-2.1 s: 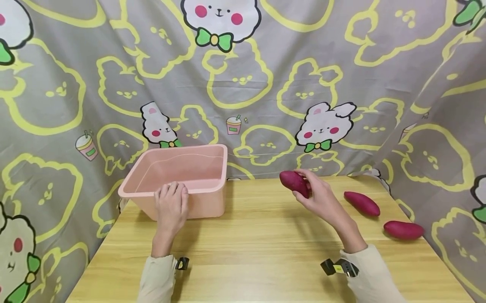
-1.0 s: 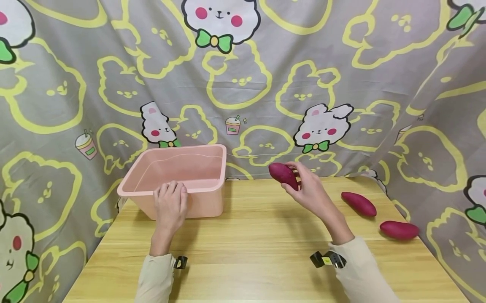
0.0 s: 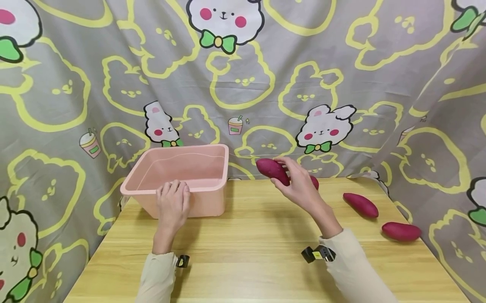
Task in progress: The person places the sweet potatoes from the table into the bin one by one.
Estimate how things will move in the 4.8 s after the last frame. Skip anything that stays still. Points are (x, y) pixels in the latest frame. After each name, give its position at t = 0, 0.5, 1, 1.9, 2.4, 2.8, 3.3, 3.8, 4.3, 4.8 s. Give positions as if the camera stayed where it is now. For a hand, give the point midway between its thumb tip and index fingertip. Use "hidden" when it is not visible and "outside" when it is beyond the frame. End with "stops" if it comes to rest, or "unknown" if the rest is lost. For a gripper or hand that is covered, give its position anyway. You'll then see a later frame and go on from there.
purple sweet potato: (273, 170) (268, 170) (262, 169) (250, 168) (243, 168) (237, 169) (228, 169) (223, 170) (220, 171) (216, 172)
right hand: (273, 171) (268, 171) (262, 169) (250, 168) (243, 168) (237, 168) (229, 169) (222, 170) (221, 170) (216, 171)

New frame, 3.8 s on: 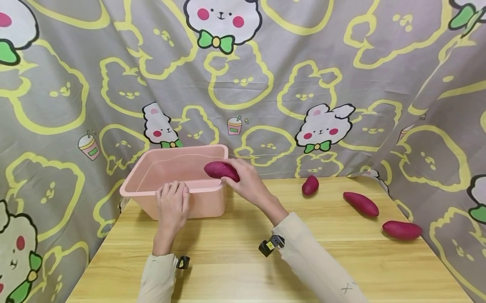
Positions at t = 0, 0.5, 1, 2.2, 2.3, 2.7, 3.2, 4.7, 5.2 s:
purple sweet potato: (222, 171) (219, 172) (215, 172) (205, 184) stops
right hand: (221, 170) (220, 171) (215, 172) (213, 176) (214, 176) (224, 180) (242, 185) (301, 184) (331, 181)

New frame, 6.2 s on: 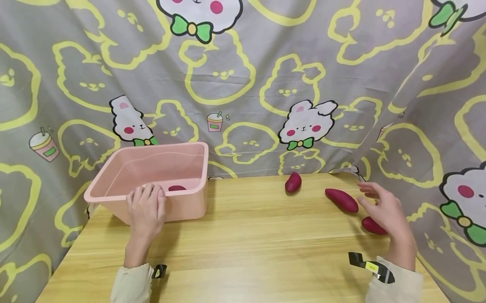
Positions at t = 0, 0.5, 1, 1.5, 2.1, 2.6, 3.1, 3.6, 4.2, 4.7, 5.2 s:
plump purple sweet potato: (379, 226) (379, 226) (379, 226) (378, 223) (377, 222) (376, 222) (375, 220) (376, 214) (372, 206) (364, 201) (356, 196)
right hand: (361, 192) (372, 213) (376, 218) (377, 222) (380, 222) (379, 221) (377, 222) (379, 216) (374, 207) (366, 201) (357, 196)

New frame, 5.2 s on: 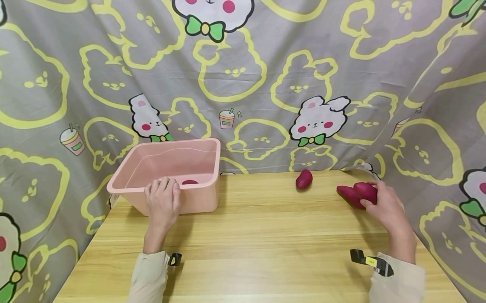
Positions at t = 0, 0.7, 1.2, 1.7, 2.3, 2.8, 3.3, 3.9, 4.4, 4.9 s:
plump purple sweet potato: (368, 193) (356, 189) (345, 187) (339, 185) (329, 184) (322, 184) (314, 183) (306, 184) (293, 185) (283, 182)
right hand: (370, 193) (356, 188) (346, 186) (339, 184) (328, 183) (321, 184) (313, 184) (304, 183) (291, 186) (280, 183)

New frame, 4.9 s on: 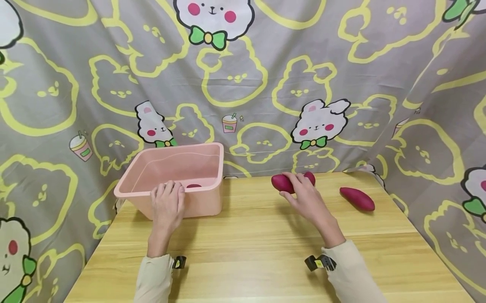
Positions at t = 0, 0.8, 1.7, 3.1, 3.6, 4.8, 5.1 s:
plump purple sweet potato: (286, 183) (268, 176) (248, 167) (221, 162) (214, 164) (202, 173) (201, 174)
right hand: (282, 184) (264, 177) (246, 168) (220, 163) (212, 165) (199, 174) (199, 174)

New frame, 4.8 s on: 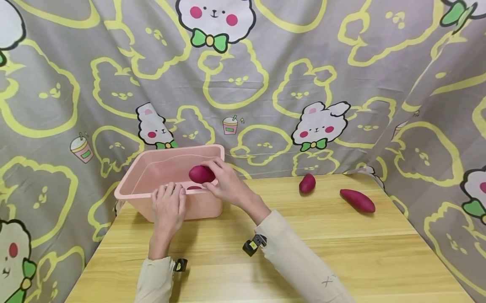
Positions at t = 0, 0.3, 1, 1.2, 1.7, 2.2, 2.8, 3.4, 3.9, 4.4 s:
plump purple sweet potato: (204, 174) (203, 175) (199, 186) stops
right hand: (200, 175) (200, 176) (205, 178) (205, 178) (212, 177) (226, 177) (247, 176) (265, 173) (279, 171) (297, 172)

